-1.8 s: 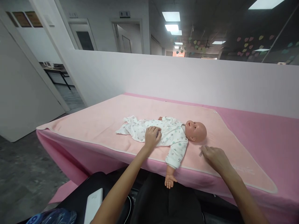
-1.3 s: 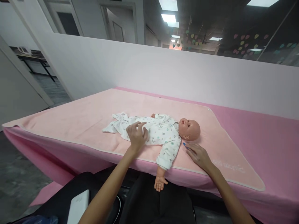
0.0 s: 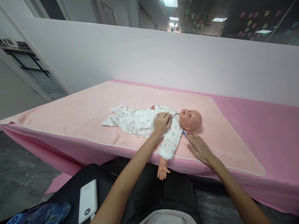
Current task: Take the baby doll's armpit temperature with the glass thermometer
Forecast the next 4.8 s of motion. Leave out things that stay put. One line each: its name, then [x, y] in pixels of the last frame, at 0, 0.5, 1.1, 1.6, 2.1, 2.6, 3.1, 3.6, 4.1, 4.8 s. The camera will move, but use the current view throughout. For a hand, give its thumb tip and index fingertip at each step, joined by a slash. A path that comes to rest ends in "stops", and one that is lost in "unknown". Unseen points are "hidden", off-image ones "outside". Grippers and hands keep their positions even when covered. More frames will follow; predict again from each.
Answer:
baby doll's white printed onesie: [149, 123] [149, 123] [145, 123] [148, 121] [149, 121] [148, 123] [145, 123] [143, 124] [143, 123] [140, 122]
left hand: [171, 118]/[172, 117] [171, 118]/[172, 117] [171, 118]/[173, 117] [171, 118]/[172, 117] [170, 117]/[171, 117] [170, 118]/[171, 117] [166, 119]/[167, 117] [160, 120]/[160, 119] [161, 118]/[161, 118] [162, 117]/[160, 118]
right hand: [188, 145]/[185, 135] [192, 143]/[187, 133] [175, 121]/[172, 113] [164, 118]/[163, 114] [171, 117]/[169, 109] [174, 117]/[173, 109] [174, 117]/[172, 110] [171, 119]/[166, 114] [165, 119]/[162, 118] [166, 118]/[163, 118]

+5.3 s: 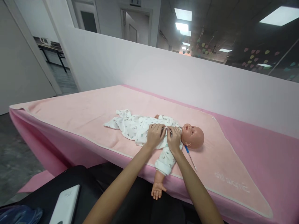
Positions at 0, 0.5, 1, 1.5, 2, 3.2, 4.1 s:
baby doll's white printed onesie: [147, 131] [155, 133] stops
left hand: [166, 128]/[165, 129] [155, 125]/[156, 125] [151, 131]/[152, 132] [153, 132]/[154, 131] [152, 130]/[153, 131] [170, 122]/[168, 126] [175, 115]/[173, 116]
right hand: [169, 129]/[166, 129] [170, 129]/[166, 129] [169, 129]/[166, 130] [170, 129]/[166, 130] [170, 130]/[166, 130] [197, 165]/[193, 164] [178, 121]/[177, 119]

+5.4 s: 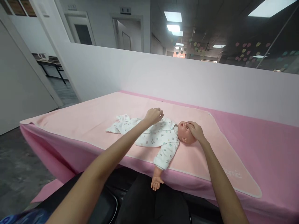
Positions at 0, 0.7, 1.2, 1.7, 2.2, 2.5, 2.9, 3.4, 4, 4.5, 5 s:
left hand: [163, 116]/[160, 118] [167, 120]/[163, 122] [167, 121]/[162, 122] [164, 119]/[159, 124] [165, 119]/[159, 122] [165, 119]/[160, 122] [163, 119]/[160, 122] [163, 119]/[160, 122] [162, 119]/[159, 122] [162, 119]/[160, 119] [174, 134]/[176, 129]
right hand: [188, 124]/[185, 124] [191, 122]/[186, 125] [194, 126]/[186, 126] [196, 125]/[186, 126] [195, 124]/[184, 127] [196, 125]/[185, 127] [196, 126]/[188, 127] [206, 125]/[199, 124] [201, 125]/[194, 126] [195, 125]/[187, 126] [194, 125]/[186, 126]

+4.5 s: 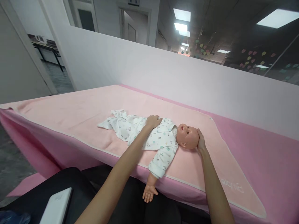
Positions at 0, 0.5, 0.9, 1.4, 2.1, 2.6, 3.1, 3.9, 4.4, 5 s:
glass thermometer with blue end: hidden hidden hidden hidden hidden [182, 121] [185, 144] [186, 159] stops
baby doll's white printed onesie: [151, 136] [151, 136] [151, 136] [152, 139] [154, 139] [145, 135] stops
left hand: [161, 118]/[159, 119] [173, 136]/[177, 131] [169, 125]/[170, 122] [168, 128]/[169, 123] [167, 123]/[166, 122] [170, 125]/[168, 125] [170, 124]/[170, 127] [171, 128]/[172, 128] stops
right hand: [197, 128]/[189, 129] [196, 128]/[187, 129] [196, 131]/[194, 129] [170, 129]/[170, 135] [172, 127]/[170, 129] [195, 126]/[191, 122] [200, 150]/[196, 147] [196, 165]/[193, 161] [198, 165]/[195, 164] [195, 160]/[191, 156]

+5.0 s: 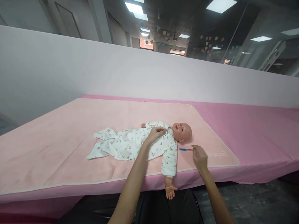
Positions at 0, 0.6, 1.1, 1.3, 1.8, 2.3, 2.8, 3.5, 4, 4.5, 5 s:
baby doll's white printed onesie: [142, 143] [141, 145] [139, 145] [138, 145] [139, 145] [138, 145] [138, 145] stops
left hand: [166, 132]/[167, 131] [165, 129]/[166, 129] [166, 131]/[165, 130] [166, 130]/[166, 129] [166, 132]/[167, 132] [165, 130]/[166, 131] [167, 135]/[166, 132] [164, 131]/[165, 132] [156, 140]/[156, 137] [153, 139]/[155, 135] [153, 139]/[154, 135]
right hand: [194, 149]/[189, 147] [167, 135]/[164, 129] [167, 135]/[163, 132] [167, 135]/[164, 131] [167, 135]/[167, 130] [168, 136]/[165, 132] [168, 135]/[166, 132] [165, 135]/[163, 133] [167, 136]/[163, 136] [158, 138]/[155, 134] [160, 139]/[156, 136]

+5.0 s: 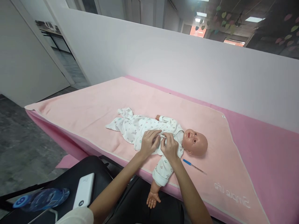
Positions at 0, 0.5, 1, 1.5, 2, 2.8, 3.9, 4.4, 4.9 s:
baby doll's white printed onesie: [146, 131] [146, 132] [146, 132] [146, 132] [146, 132] [146, 131] [145, 131] [145, 132] [153, 135]
left hand: [159, 136]/[162, 132] [160, 138]/[163, 133] [160, 137]/[163, 134] [161, 138]/[163, 136] [161, 137]/[162, 135] [161, 136]/[162, 134] [163, 138]/[162, 139] [163, 138]/[161, 139] [158, 137]/[152, 140]

